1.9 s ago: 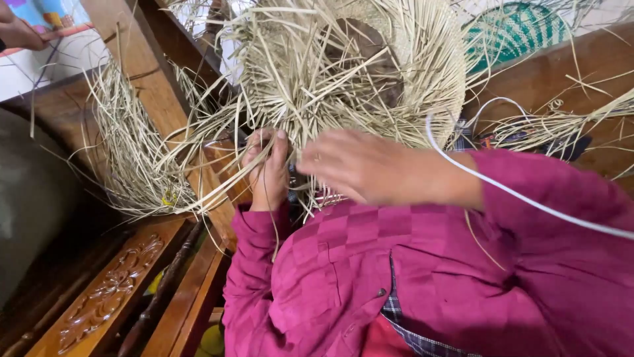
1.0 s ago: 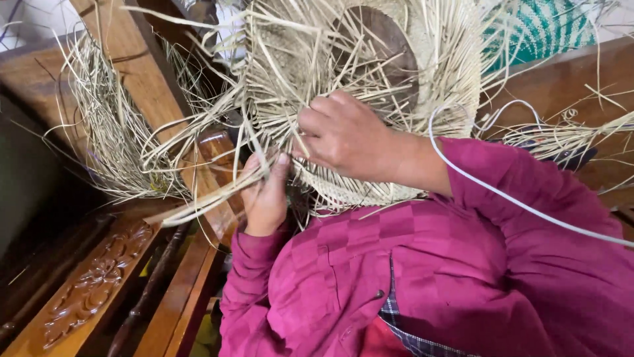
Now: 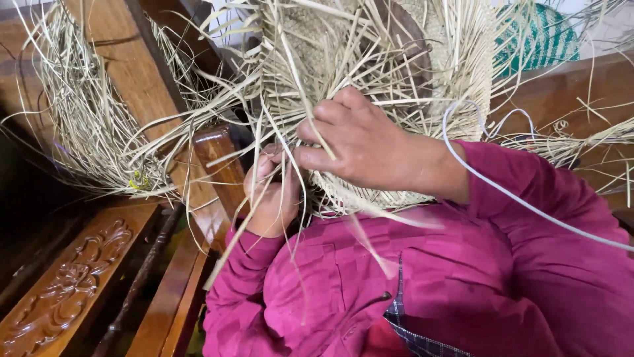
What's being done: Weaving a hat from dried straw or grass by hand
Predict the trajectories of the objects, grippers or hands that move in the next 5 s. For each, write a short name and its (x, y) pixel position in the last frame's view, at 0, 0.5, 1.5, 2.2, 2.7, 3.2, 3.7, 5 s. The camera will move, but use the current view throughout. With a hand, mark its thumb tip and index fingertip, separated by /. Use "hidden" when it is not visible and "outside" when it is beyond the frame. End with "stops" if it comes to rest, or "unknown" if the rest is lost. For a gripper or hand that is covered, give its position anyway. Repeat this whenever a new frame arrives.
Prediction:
left hand: (298, 159)/(286, 157) (301, 157)/(290, 151) (305, 163)/(301, 157) (302, 167)/(291, 153) (295, 162)/(285, 150) (290, 153)/(286, 147) (299, 156)/(289, 155) (291, 138)/(287, 140)
right hand: (298, 154)/(296, 150) (307, 154)/(314, 147) (294, 154)/(297, 154) (281, 138)/(287, 136) (404, 147)/(398, 142) (309, 148)/(294, 141) (290, 163)/(292, 156) (336, 127)/(341, 147)

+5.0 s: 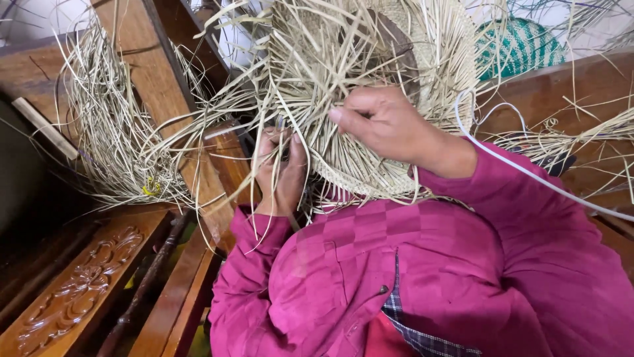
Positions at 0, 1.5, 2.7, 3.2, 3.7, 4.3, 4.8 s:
left hand: (297, 135)/(293, 137) (304, 146)/(292, 136) (297, 134)/(289, 134) (294, 138)/(294, 141) (287, 141)/(291, 141) (291, 142)/(295, 148) (294, 139)/(292, 143)
right hand: (337, 114)/(343, 135) (349, 147)/(366, 148) (316, 141)/(306, 139) (310, 199)/(296, 195) (310, 127)/(306, 119) (303, 154)/(312, 146) (307, 122)/(311, 121)

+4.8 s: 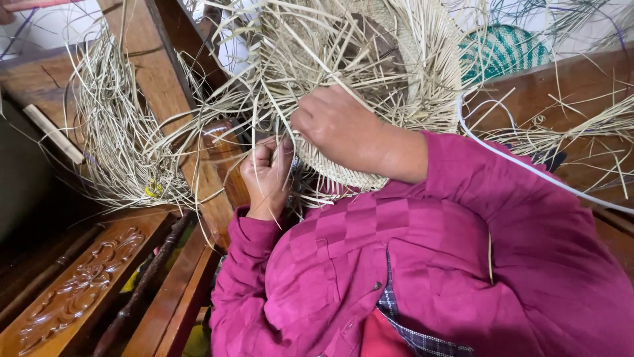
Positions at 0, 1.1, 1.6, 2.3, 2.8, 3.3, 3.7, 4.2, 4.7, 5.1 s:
partly woven straw hat: (357, 85) (362, 65) (364, 67) (361, 68) (364, 70) (363, 70) (365, 73) (363, 74) (360, 75) (365, 71)
left hand: (288, 140)/(288, 145) (282, 139)/(282, 148) (279, 136)/(284, 141) (278, 135)/(278, 133) (278, 125)/(281, 132) (282, 130)/(281, 137) (288, 125)/(287, 128) (286, 127)/(284, 126) (287, 129)/(284, 131) (284, 125)/(279, 124)
right hand: (300, 122)/(304, 122) (277, 135)/(291, 128) (285, 143)/(289, 144) (274, 124)/(278, 121) (293, 138)/(296, 138) (292, 133)/(289, 126) (300, 104)/(300, 105) (299, 109)/(313, 118) (310, 165)/(311, 157) (314, 212)/(285, 207)

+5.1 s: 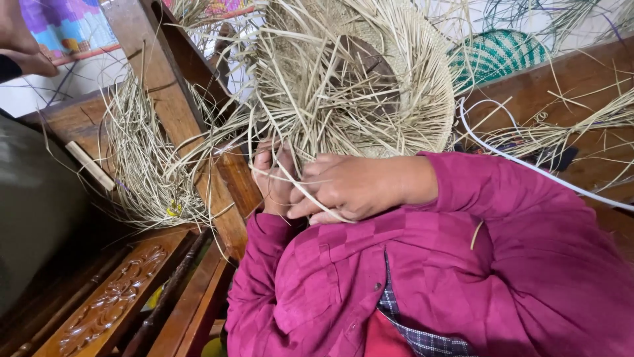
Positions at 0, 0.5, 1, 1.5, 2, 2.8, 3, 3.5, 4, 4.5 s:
partly woven straw hat: (355, 87) (352, 87) (350, 91) (343, 104) (334, 93) (347, 96) (356, 94) (355, 96) (352, 96) (341, 88)
left hand: (288, 142)/(284, 142) (281, 141)/(282, 146) (290, 145)/(291, 141) (278, 153)/(283, 153) (274, 151)/(271, 152) (281, 154)/(287, 161) (285, 152)/(287, 157) (283, 153)/(284, 156) (280, 153)/(279, 154) (274, 143)/(279, 148)
right hand: (314, 218)/(287, 215) (303, 178)/(288, 176) (274, 139)/(280, 136) unknown

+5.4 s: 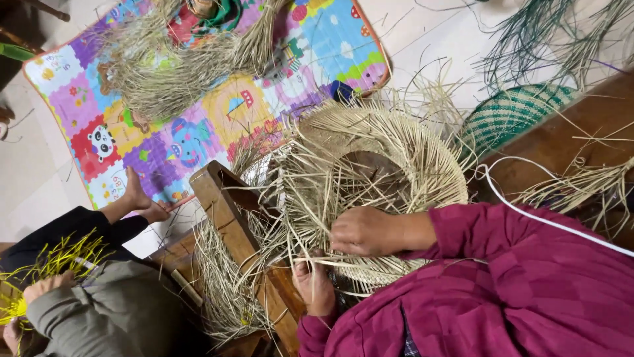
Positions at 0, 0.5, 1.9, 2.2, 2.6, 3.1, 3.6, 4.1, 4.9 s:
partly woven straw hat: (371, 193) (374, 194) (368, 192) (366, 192) (360, 189) (365, 190) (356, 185) stops
left hand: (317, 258)/(314, 252) (319, 259)/(317, 254) (318, 256)/(319, 254) (317, 254)/(318, 251) (315, 249)/(318, 252) (319, 245)/(324, 246) (322, 244)/(323, 245) (324, 242)/(326, 244) (317, 235)/(318, 238)
right hand: (333, 243)/(345, 241) (337, 241)/(348, 238) (338, 176)/(337, 180) (336, 178)/(336, 182) (351, 201)/(346, 202) (346, 250)/(341, 253) (335, 251)/(333, 245) (326, 244)/(323, 236) (338, 177)/(341, 168)

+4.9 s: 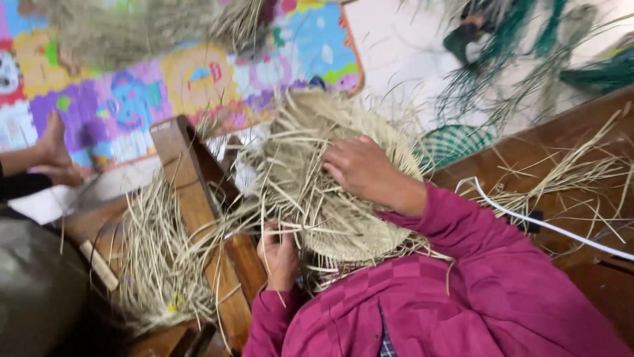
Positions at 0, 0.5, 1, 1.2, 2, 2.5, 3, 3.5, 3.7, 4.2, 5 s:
left hand: (287, 221)/(286, 225) (285, 224)/(277, 217) (294, 223)/(284, 227) (296, 225)/(290, 225) (284, 219)/(287, 222) (296, 221)/(295, 227) (303, 226)/(296, 224) (289, 219)/(296, 236) (300, 214)/(300, 220) (302, 217)/(294, 217) (301, 220)/(302, 223)
right hand: (326, 164)/(329, 157) (333, 162)/(334, 160) (299, 220)/(301, 213) (292, 219)/(288, 215) (315, 206)/(309, 203) (314, 209)/(305, 207) (305, 211)/(296, 209) (325, 201)/(320, 198) (327, 209)/(325, 207) (311, 219)/(304, 219) (294, 217)/(308, 207)

